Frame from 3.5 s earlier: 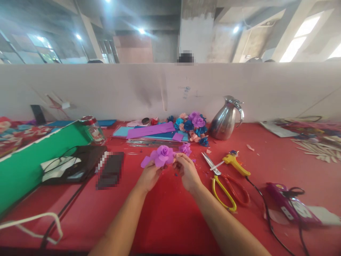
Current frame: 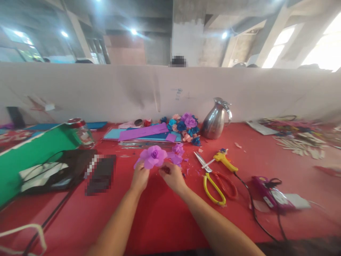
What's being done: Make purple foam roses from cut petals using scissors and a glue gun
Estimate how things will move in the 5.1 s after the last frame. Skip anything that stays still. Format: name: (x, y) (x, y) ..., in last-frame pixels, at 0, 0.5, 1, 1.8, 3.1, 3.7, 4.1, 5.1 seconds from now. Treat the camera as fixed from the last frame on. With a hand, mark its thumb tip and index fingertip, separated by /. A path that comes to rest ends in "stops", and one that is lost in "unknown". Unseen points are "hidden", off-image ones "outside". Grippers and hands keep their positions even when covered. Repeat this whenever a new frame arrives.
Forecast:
purple foam rose: hidden (150, 149) (146, 150) (153, 151) (155, 151) stops
yellow hot glue gun: (222, 159) (221, 149) (219, 139) (172, 161) stops

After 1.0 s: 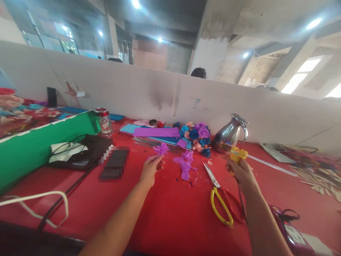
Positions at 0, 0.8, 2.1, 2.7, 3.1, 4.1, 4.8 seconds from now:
purple foam rose: (162, 149) (169, 152) stops
yellow hot glue gun: (237, 155) (187, 166) (187, 167) (186, 167) stops
left hand: (163, 158)/(162, 158) (169, 160)/(166, 164) stops
right hand: (227, 157)/(224, 158) (181, 173)/(181, 174) stops

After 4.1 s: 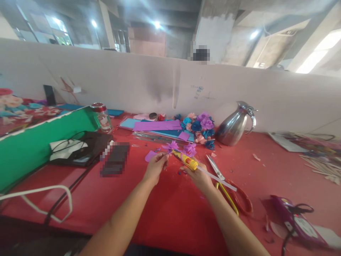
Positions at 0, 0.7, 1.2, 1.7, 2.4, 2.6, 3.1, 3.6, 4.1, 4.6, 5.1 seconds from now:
purple foam rose: (172, 147) (171, 147) (168, 146) (170, 145) (169, 145) (169, 145) (169, 157) (159, 151) (157, 140) (163, 143) (168, 144)
yellow hot glue gun: (188, 161) (186, 163) (189, 160) (188, 161) (187, 162) (191, 161) (214, 149) (214, 151) (210, 152) (196, 156) (192, 158)
left hand: (170, 155)/(168, 159) (169, 155)/(167, 159) (168, 155)/(167, 157) (169, 155)/(167, 156) (168, 155)/(166, 155) (168, 155)/(165, 154) (170, 160)/(167, 158) (170, 154)/(165, 158) (165, 152)/(162, 151) (166, 153)/(166, 153) (171, 155)/(169, 154)

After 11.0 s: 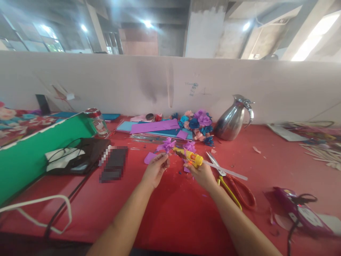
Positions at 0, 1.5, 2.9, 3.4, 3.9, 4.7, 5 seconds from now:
purple foam rose: (168, 144) (167, 144) (163, 153) (159, 147) (163, 152) (172, 156) (172, 155)
yellow hot glue gun: (193, 158) (191, 159) (210, 148) (229, 154) (228, 159) stops
left hand: (169, 156)/(168, 156) (168, 156)/(165, 156) (165, 156)/(165, 152) (160, 154)/(156, 158) (159, 156)/(160, 156) (165, 159)/(169, 156) (164, 156)/(168, 156)
right hand: (184, 163)/(184, 166) (184, 164)/(183, 165) (207, 145)/(203, 155) (236, 163)/(233, 157) (197, 147)/(192, 146) (182, 158)/(180, 156) (182, 158)/(179, 157)

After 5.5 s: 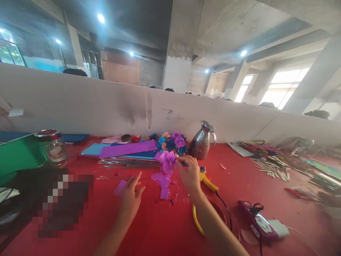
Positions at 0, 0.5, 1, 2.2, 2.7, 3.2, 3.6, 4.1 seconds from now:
purple foam rose: (167, 160) (169, 134) (167, 138) (170, 138) stops
flat purple foam piece: (121, 188) (121, 188) (121, 188) (126, 187) (131, 181) (116, 179) (129, 183) (133, 183)
left hand: (142, 185)/(143, 175) (142, 185)/(148, 176) (142, 189)/(150, 177) (123, 187)/(122, 187) (129, 180)/(126, 177) (113, 179)/(112, 175) (126, 181)/(125, 176) (136, 187)/(137, 182)
right hand: (178, 159)/(175, 162) (173, 129)/(172, 131) (168, 135)/(168, 137) (141, 208)/(133, 209) (145, 202)/(138, 201) (140, 215)/(131, 215) (135, 226)/(128, 230) (135, 227)/(127, 233)

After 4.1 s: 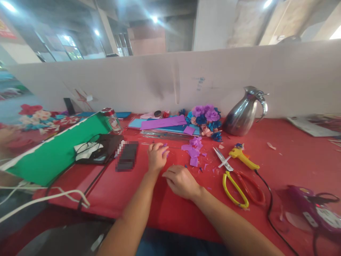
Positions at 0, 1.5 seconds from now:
left hand: (167, 152)/(168, 148) (201, 144)/(202, 146)

